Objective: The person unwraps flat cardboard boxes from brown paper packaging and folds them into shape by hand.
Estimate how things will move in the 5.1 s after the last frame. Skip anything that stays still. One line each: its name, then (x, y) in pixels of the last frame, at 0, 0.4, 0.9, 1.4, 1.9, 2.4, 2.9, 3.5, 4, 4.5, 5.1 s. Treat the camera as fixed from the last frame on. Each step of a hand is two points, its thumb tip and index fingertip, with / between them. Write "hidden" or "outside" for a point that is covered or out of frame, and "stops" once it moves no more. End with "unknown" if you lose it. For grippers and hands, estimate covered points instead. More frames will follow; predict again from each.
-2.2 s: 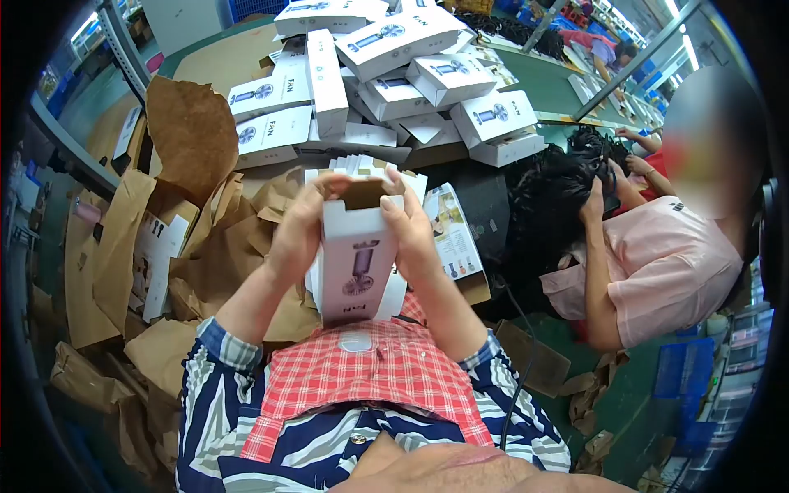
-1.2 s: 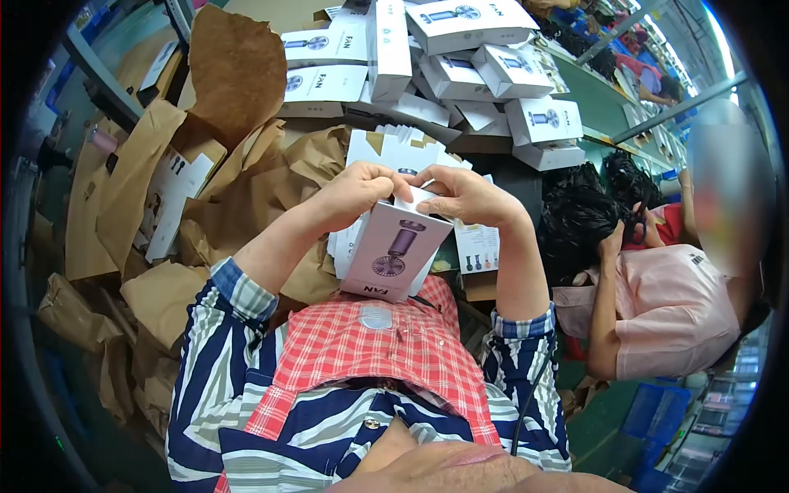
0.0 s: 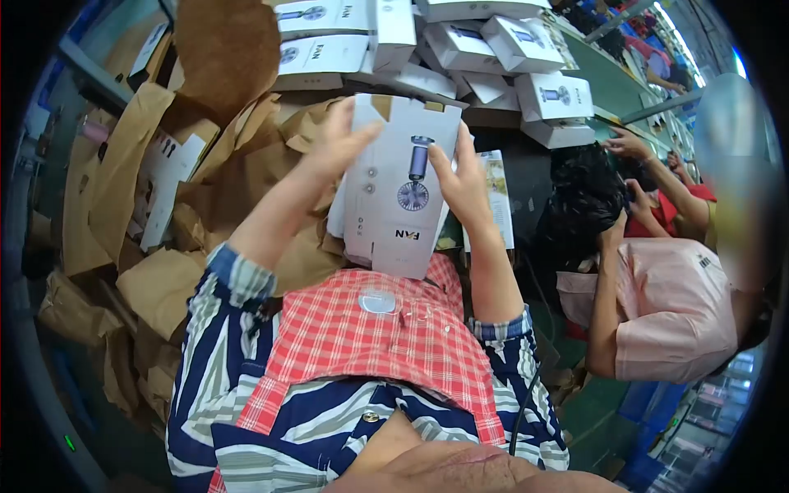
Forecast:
white fan box: (401, 185) (403, 212) (403, 214) (408, 228) (408, 205) (576, 121) stops
white fan box: hidden (504, 163) (504, 163) (504, 163) (504, 163) (504, 163) (445, 187) (443, 191) (533, 172) (518, 212) (477, 226)
left hand: (376, 123)/(363, 100) (379, 147)/(402, 127) (389, 168)/(410, 132) (394, 171)/(408, 176) (350, 109)/(368, 99) (359, 105)/(353, 89) (378, 122)/(367, 105) (392, 133)/(379, 111) (402, 101)/(383, 74) (405, 128)/(428, 113) (411, 177)/(434, 141)
right hand: (433, 150)/(452, 126) (435, 155)/(448, 123) (444, 171)/(425, 155) (441, 186)/(425, 179) (456, 178)/(455, 131) (452, 134)/(468, 126) (455, 143)/(473, 133) (449, 137)/(463, 124) (473, 131)/(468, 120) (463, 137)/(452, 117) (453, 185)/(437, 159)

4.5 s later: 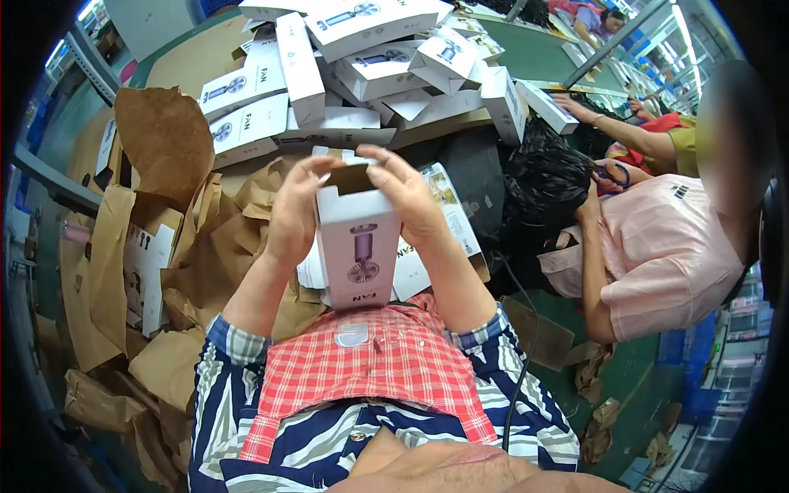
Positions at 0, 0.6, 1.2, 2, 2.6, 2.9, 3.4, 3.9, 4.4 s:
white fan box: (359, 240) (370, 255) (355, 271) (496, 147) stops
white fan box: hidden (369, 172) (369, 172) (369, 172) (355, 224) (348, 243) (350, 255) (354, 262) (349, 255)
left hand: (315, 180)/(335, 158) (339, 219)/(354, 179) (349, 221)/(367, 230) (278, 181)/(286, 164) (317, 169)/(302, 149) (306, 193)/(319, 178) (318, 217)/(333, 173) (326, 216)/(338, 216) (332, 241)/(335, 219)
right hand: (374, 168)/(365, 151) (382, 213)/(366, 193) (382, 226)/(374, 213) (464, 147)/(453, 140) (369, 181)/(383, 152) (367, 195)/(366, 184) (375, 189)/(356, 182) (369, 215)/(353, 212) (369, 245)/(353, 200)

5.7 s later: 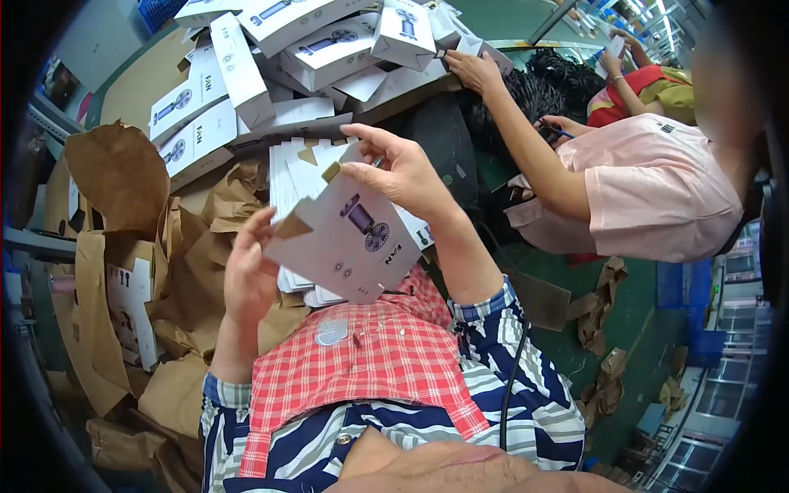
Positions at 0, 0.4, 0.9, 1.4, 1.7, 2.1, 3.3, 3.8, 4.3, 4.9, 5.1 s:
white fan box: (348, 232) (362, 258) (319, 267) (308, 253) (306, 268) (313, 269) hidden (234, 53) stops
white fan box: hidden (333, 166) (333, 166) (333, 166) (333, 166) (333, 166) (353, 212) (315, 235) (313, 255) (317, 262) (328, 264)
left hand: (261, 250)/(274, 211) (293, 266)/(295, 250) (277, 237)/(294, 193) (260, 221)/(268, 174) (261, 222)/(269, 218) (274, 233)/(292, 234) (304, 185)/(268, 166) (259, 197)/(270, 177) (272, 222)/(277, 176) (278, 220)/(288, 211) (288, 225)/(307, 232)
right hand: (348, 172)/(347, 136) (379, 222)/(373, 214) (328, 205)/(338, 153) (319, 201)/(300, 193) (310, 214)/(291, 212) (301, 233)/(290, 201) (340, 161)/(356, 137) (322, 198)/(314, 175) (318, 183)/(302, 178) (317, 212)/(309, 212) (322, 229)/(318, 207)

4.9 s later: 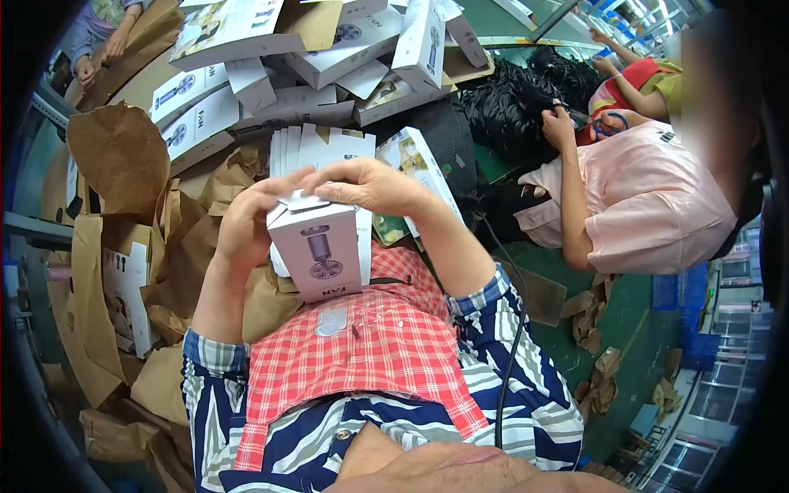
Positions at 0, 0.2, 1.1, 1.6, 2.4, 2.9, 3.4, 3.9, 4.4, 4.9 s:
white fan box: (317, 246) (327, 249) (371, 13) (367, 23) (397, 24) (362, 67) stops
white fan box: (250, 84) (250, 84) (250, 84) (250, 75) (249, 62) (233, 54) stops
left hand: (278, 202)/(290, 192) (289, 207)/(307, 215) (248, 168)/(242, 151) (268, 132)/(243, 90) (238, 71)/(251, 36) (189, 298)/(246, 310) (311, 387)/(379, 416) (314, 465)/outside outside (241, 161)/(242, 139)
right hand: (319, 195)/(310, 195) (323, 212)/(319, 191) (347, 153)/(363, 133) (349, 106)/(362, 65) (322, 50)/(325, 29) (534, 173)/(558, 76) (595, 194)/(630, 134) (682, 272)/(727, 235) (697, 364)/(737, 360) (358, 148)/(366, 126)

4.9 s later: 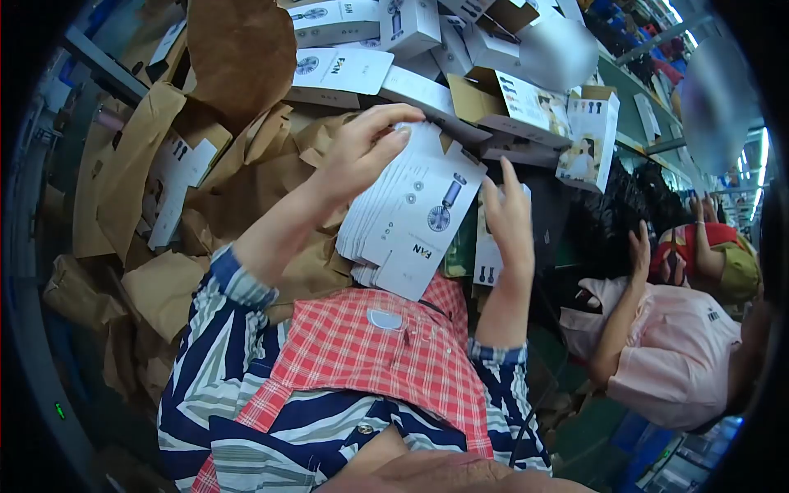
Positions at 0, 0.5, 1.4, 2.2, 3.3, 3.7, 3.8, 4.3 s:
white fan box: (428, 216) (428, 208) (428, 237) (422, 258) (542, 154) stops
white fan box: hidden hidden hidden (433, 218) (433, 218) (433, 218) (429, 216) (404, 206)
left hand: (397, 141)/(404, 119) (417, 157)/(406, 123) (414, 182)/(432, 155) (405, 201)/(424, 208) (418, 144)/(403, 117) (418, 153)/(406, 120) (412, 154)/(404, 126) (357, 152)/(360, 138)
right hand: (488, 185)/(502, 169) (458, 180)/(492, 159) (467, 191)/(465, 160) (451, 218)/(438, 200) (452, 164)/(479, 154) (445, 163)/(460, 155) (453, 169)/(462, 160) (438, 181)/(459, 151)

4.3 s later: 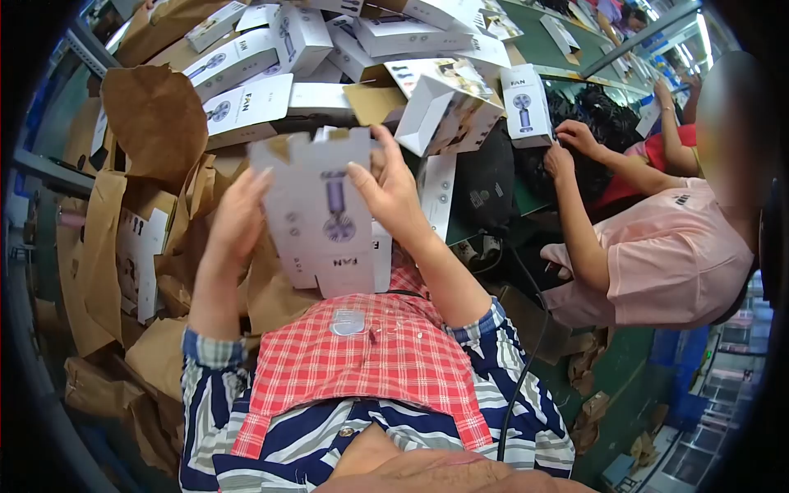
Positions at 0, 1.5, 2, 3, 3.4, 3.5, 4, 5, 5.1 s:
white fan box: (446, 117) (446, 117) (446, 117) (457, 165) (495, 170) (513, 155) (515, 97) stops
white fan box: (318, 210) (354, 263) (434, 62) hidden hidden hidden hidden hidden hidden
white fan box: hidden (387, 201) (387, 201) (387, 201) (387, 201) (387, 201) (387, 201) (324, 255) (329, 255)
white fan box: (436, 195) (436, 195) (436, 195) (422, 260) (445, 263) (472, 251) (552, 106) stops
left hand: (272, 175)/(274, 162) (324, 219)/(344, 226) (230, 159)/(236, 130) (399, 190)/(404, 187) (419, 191)/(429, 187) (435, 172)/(448, 171) (350, 149)/(361, 138) (278, 194)/(290, 190) (284, 203)/(302, 180)
right hand: (350, 175)/(364, 140) (350, 227)/(345, 197) (521, 118)/(524, 96) (430, 245)/(441, 229) (438, 245)/(444, 222) (467, 227)/(467, 204) (516, 162)/(516, 151) (350, 223)/(342, 206) (361, 215)/(362, 181)

